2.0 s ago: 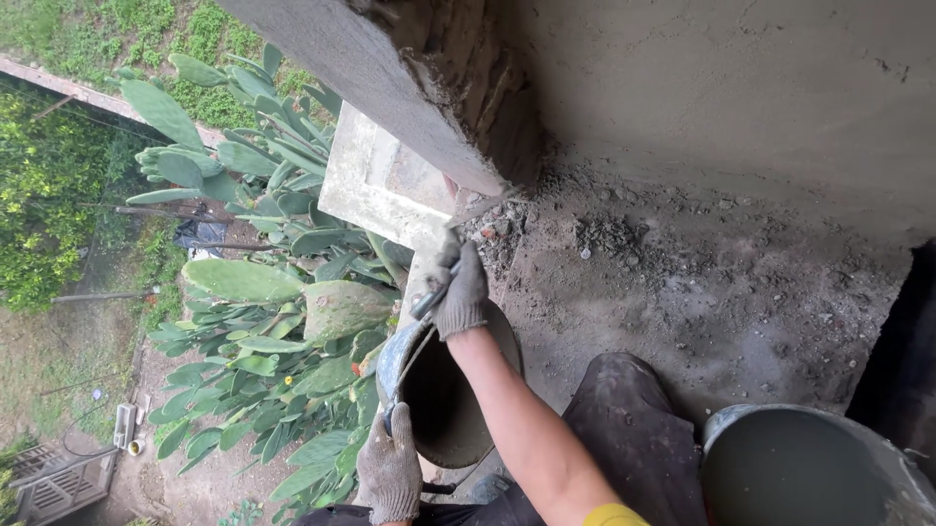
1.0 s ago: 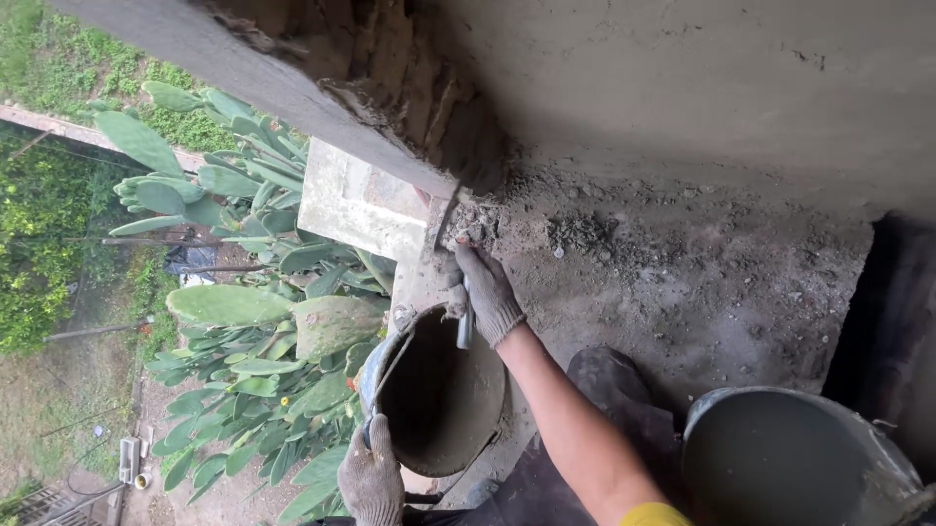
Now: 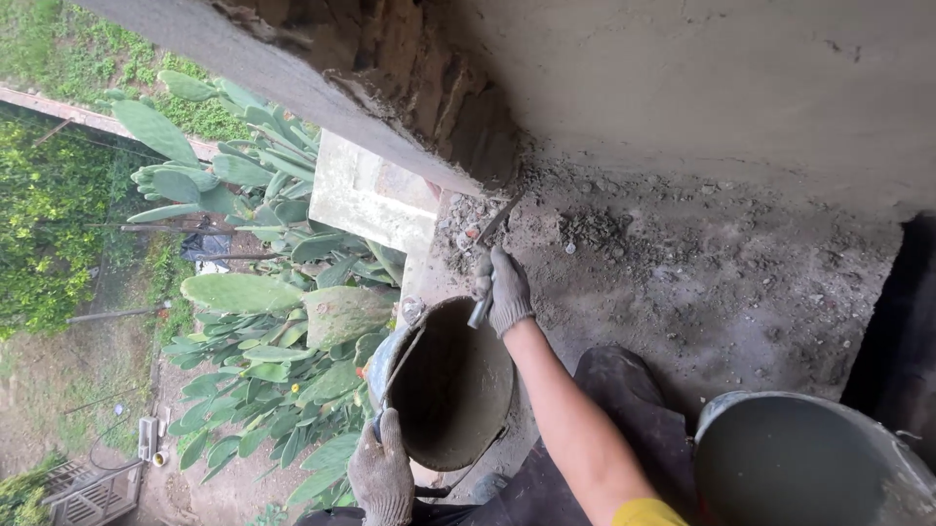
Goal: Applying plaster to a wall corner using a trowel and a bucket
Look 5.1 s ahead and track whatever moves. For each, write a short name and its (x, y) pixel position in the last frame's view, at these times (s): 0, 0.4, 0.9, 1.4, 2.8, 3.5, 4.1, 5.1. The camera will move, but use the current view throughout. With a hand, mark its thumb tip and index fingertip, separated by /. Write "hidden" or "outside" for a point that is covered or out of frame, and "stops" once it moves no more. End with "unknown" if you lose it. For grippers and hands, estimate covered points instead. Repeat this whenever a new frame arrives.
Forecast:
metal trowel: (488, 234) (458, 241) (435, 214) (475, 216) (483, 458) (578, 420) (571, 174) (559, 243)
small blue plaster bucket: (443, 383) (439, 384) (434, 388) (436, 387) (424, 387) (418, 398) (393, 398) (401, 385)
left hand: (387, 415)/(395, 428) (385, 413)/(392, 420) (388, 419)/(391, 430) (387, 415)/(393, 422) (374, 363)/(373, 377) (389, 367)/(386, 373) (395, 375)/(388, 390) (399, 368)/(389, 384)
right hand: (495, 245)/(484, 255) (470, 252)/(454, 260) (437, 223)/(422, 216) (484, 222)/(467, 231) (467, 438)/(473, 452) (591, 442)/(576, 470) (580, 200)/(602, 198) (597, 256)/(600, 241)

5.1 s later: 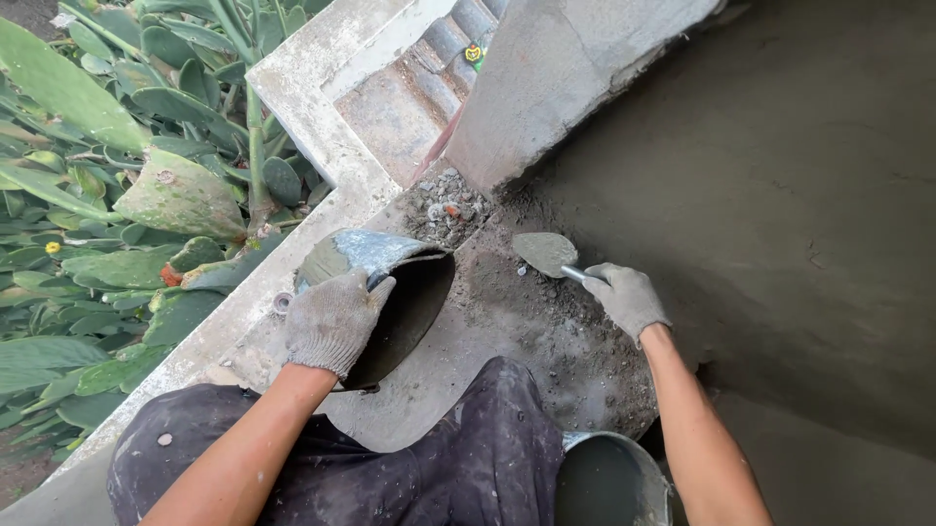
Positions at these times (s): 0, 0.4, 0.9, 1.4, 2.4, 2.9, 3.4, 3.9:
metal trowel: (556, 260) (574, 264) (593, 205) (578, 187) (585, 234) (535, 228) (553, 235) (532, 273)
small blue plaster bucket: (377, 302) (399, 299) (403, 285) (404, 278) (399, 279) (401, 286) (396, 298) (400, 308)
left hand: (391, 286)/(358, 295) (395, 289)/(365, 294) (398, 299)/(371, 308) (399, 304)/(370, 320) (403, 306)/(371, 325) (393, 309)/(365, 323) (388, 306)/(355, 332) (394, 304)/(362, 323)
right hand: (584, 285)/(584, 275) (574, 266)/(577, 261) (596, 214)/(581, 220) (575, 191)/(566, 204) (580, 245)/(571, 259) (544, 231)/(539, 242) (573, 245)/(563, 241) (539, 287)/(532, 286)

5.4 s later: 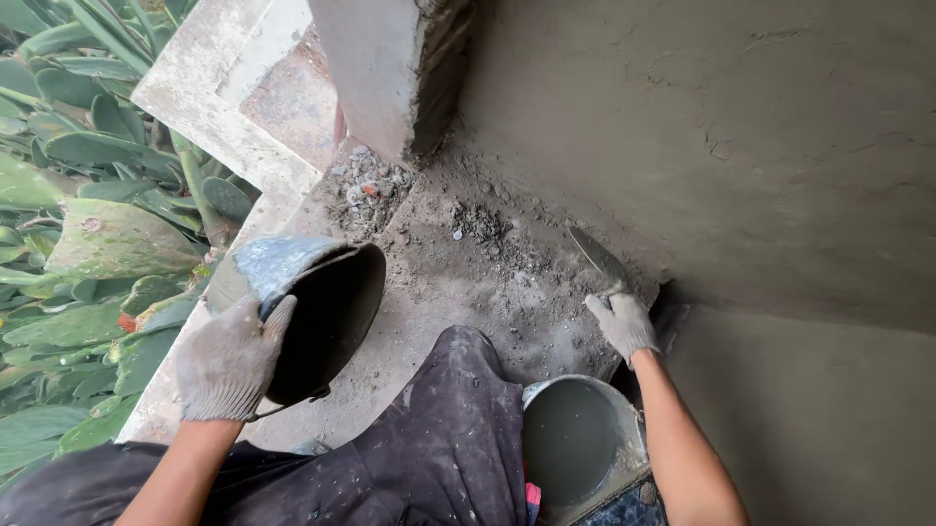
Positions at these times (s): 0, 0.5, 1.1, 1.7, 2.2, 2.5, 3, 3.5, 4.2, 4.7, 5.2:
metal trowel: (604, 266) (599, 246) (561, 225) (521, 217) (529, 199) (542, 181) (537, 182) (543, 209) (589, 218) (565, 212) (560, 217)
right hand: (587, 296)/(609, 326) (592, 272)/(604, 298) (558, 248)/(571, 273) (508, 241)/(505, 261) (518, 226)/(531, 254) (538, 212)/(539, 220) (534, 211)/(539, 223) (538, 238)/(544, 252) (583, 246)/(589, 258) (563, 246)/(568, 252) (558, 243)/(557, 260)

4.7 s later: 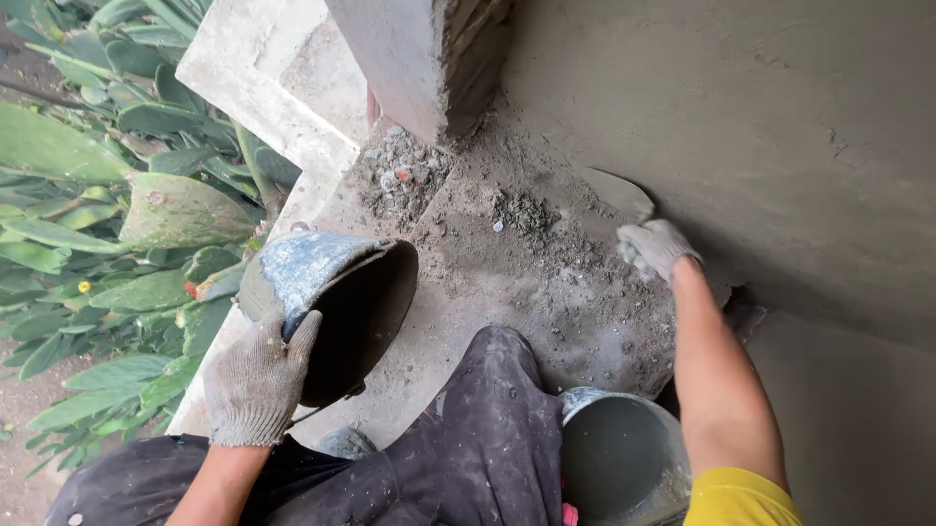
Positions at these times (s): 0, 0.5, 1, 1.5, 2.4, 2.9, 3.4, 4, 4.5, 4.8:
metal trowel: (624, 203) (617, 208) (615, 191) (713, 259) (395, 318) (351, 338) (343, 349) (393, 312) (511, 248) (506, 228)
small blue plaster bucket: (329, 311) (331, 312) (326, 310) (316, 322) (275, 359) (283, 340) (290, 337) (311, 326) (324, 321) (335, 317)
left hand: (315, 323)/(286, 343) (313, 323)/(282, 348) (313, 319)/(281, 345) (298, 312)/(271, 336) (250, 331)/(239, 342) (256, 313)/(239, 327) (256, 316)/(237, 324) (215, 294)/(220, 324) (240, 315)/(238, 321) (253, 313)/(254, 329)
right hand: (620, 242)/(625, 251) (614, 238)/(611, 258) (601, 226)/(607, 247) (673, 304)/(676, 329) (402, 365)/(438, 363) (349, 369)/(369, 368) (337, 378)/(371, 372) (404, 342)/(390, 351) (461, 223)/(454, 235) (457, 253)/(459, 286)

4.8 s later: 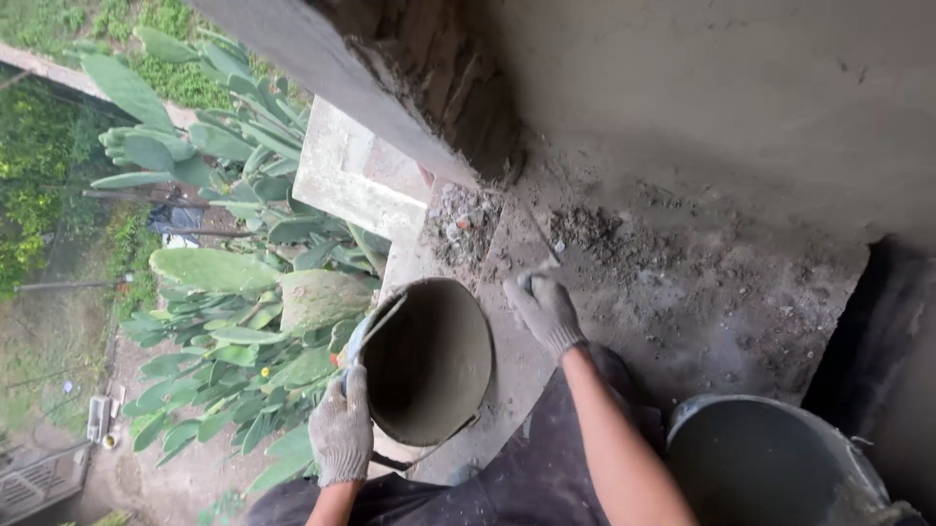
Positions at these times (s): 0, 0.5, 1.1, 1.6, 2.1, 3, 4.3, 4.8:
metal trowel: (546, 245) (498, 194) (504, 162) (491, 211) (454, 195) (492, 214) (447, 206) (499, 176)
left hand: (356, 371)/(363, 384) (365, 382)/(368, 406) (365, 382)/(381, 414) (360, 385)/(368, 419) (352, 390)/(365, 424) (363, 389)/(368, 410) (369, 380)/(371, 403) (370, 382)/(368, 396)
right hand: (507, 280)/(517, 310) (497, 211)/(486, 221) (493, 174)/(486, 182) (494, 235)/(481, 246) (439, 218)/(438, 224) (497, 234)/(483, 239) (468, 226)/(446, 231) (505, 192)/(488, 193)

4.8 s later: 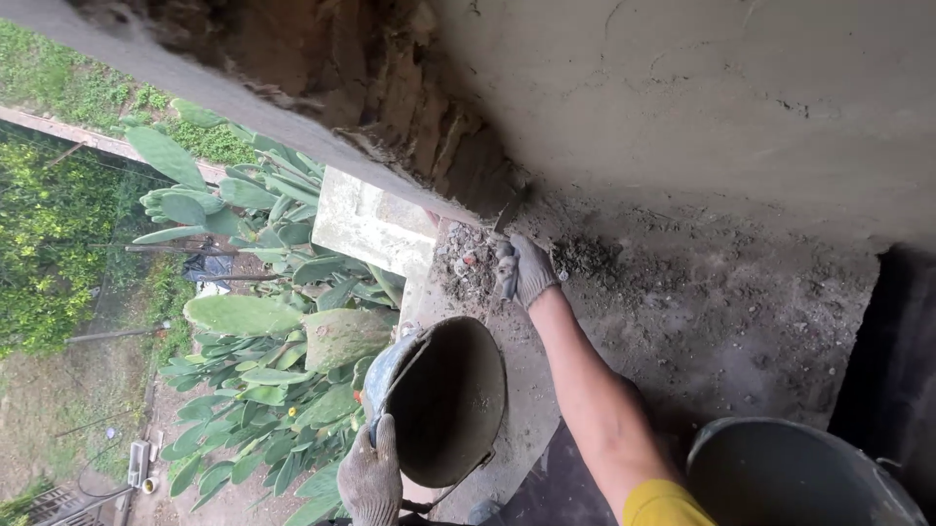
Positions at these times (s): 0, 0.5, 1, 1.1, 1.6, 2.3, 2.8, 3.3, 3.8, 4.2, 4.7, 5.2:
metal trowel: (506, 219) (494, 197) (506, 211) (504, 207) (534, 258) (499, 220) (535, 254) (489, 385) (567, 438) (543, 374) (497, 433) (494, 413)
small blue plaster bucket: (436, 400) (444, 400) (445, 397) (443, 397) (439, 394) (431, 397) (429, 395) (422, 414) (421, 437) (460, 446) (458, 425) (464, 421)
left hand: (386, 420)/(384, 434) (390, 417)/(386, 434) (389, 420)/(390, 439) (388, 421)/(389, 431) (391, 412)/(387, 432) (391, 419)/(387, 438) (395, 408)/(392, 435) (380, 392)/(383, 411) (373, 412)/(378, 432) (426, 414)/(414, 425) (419, 408)/(409, 414) (388, 409)/(397, 432)
right hand: (512, 233)/(497, 236) (493, 222)/(482, 247) (519, 239)/(516, 251) (514, 232)/(513, 244) (538, 280)/(531, 286) (511, 243)/(506, 260) (546, 277)/(541, 298) (540, 431)/(533, 436) (569, 494)/(585, 520) (531, 397)/(568, 395) (500, 459)/(525, 477) (525, 446)/(519, 478)

